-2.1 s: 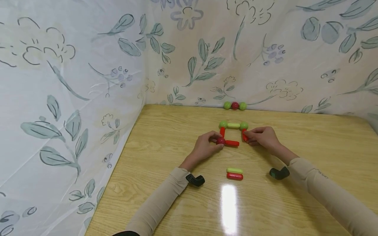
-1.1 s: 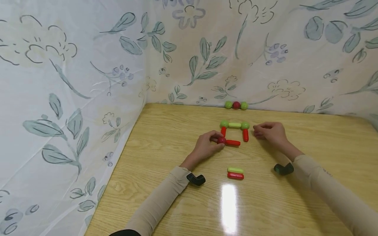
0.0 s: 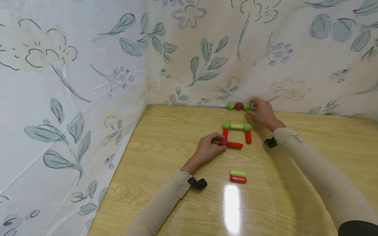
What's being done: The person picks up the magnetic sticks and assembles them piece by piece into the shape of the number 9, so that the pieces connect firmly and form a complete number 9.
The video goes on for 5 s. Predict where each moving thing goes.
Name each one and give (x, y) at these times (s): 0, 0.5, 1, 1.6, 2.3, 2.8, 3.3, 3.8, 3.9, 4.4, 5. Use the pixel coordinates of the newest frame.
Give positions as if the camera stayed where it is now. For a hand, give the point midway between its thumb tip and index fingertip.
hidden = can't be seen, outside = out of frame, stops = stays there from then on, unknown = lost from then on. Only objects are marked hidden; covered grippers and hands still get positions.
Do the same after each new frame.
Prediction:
green magnetic ball: (247, 106) (247, 106) (247, 106) (256, 106) (261, 113) (261, 125) (261, 134) (258, 141) (257, 142) (250, 146) (246, 146)
right hand: (250, 107) (248, 106) (248, 107) (257, 107) (262, 113) (263, 125) (263, 134) (259, 142) (258, 143) (252, 147) (249, 148)

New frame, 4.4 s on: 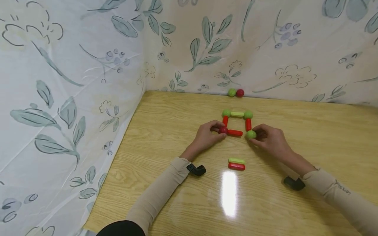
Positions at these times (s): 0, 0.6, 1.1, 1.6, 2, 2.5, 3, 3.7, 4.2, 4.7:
right hand: (253, 136) (250, 137) (252, 131) (253, 124) (250, 124) (249, 124) (249, 124) (250, 123) (249, 130) (235, 157)

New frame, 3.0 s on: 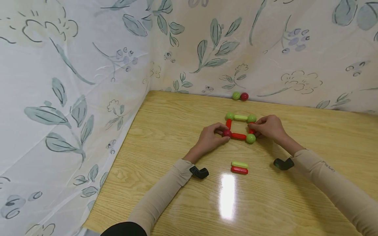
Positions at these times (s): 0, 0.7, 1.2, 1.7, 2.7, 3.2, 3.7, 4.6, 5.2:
yellow-green magnetic stick: (239, 165) (239, 165) (239, 165) (239, 165) (238, 164) (242, 156) (250, 151) stops
right hand: (253, 128) (254, 126) (254, 133) (239, 160) (238, 167) (244, 159) (253, 150) (255, 147) (255, 147)

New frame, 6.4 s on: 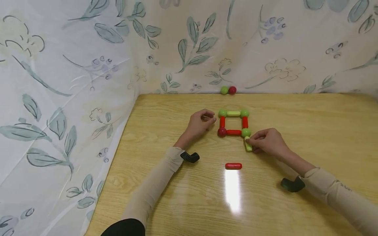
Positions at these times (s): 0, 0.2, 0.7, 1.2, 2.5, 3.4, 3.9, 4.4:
green magnetic ball: (224, 90) (224, 90) (224, 90) (225, 89) (208, 96) (231, 140) (243, 152) (247, 152)
left hand: (216, 117) (216, 107) (225, 89) (229, 89) (212, 96) (236, 141) (246, 153) (250, 154)

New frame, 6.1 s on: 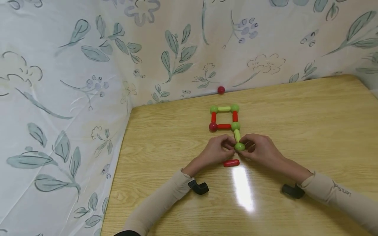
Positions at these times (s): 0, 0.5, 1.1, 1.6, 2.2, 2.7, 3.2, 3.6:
green magnetic ball: (240, 147) (239, 147) (239, 147) (240, 148) (240, 148) (240, 149) (243, 150) (248, 150)
red magnetic stick: (232, 163) (231, 162) (226, 150) (228, 149) (228, 148) (231, 150) stops
left hand: (237, 149) (234, 164) (229, 151) (230, 149) (229, 149) (221, 138) (208, 116) (213, 98)
right hand: (241, 149) (241, 149) (241, 149) (242, 149) (242, 150) (241, 150) (244, 151) (249, 152)

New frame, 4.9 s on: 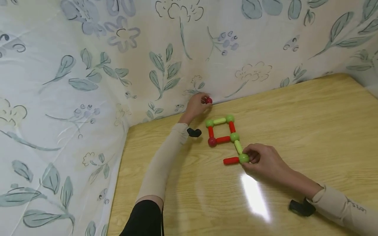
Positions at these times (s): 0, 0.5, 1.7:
red magnetic ball: (209, 101) (193, 114) (201, 149)
left hand: (212, 101) (197, 115) (205, 149)

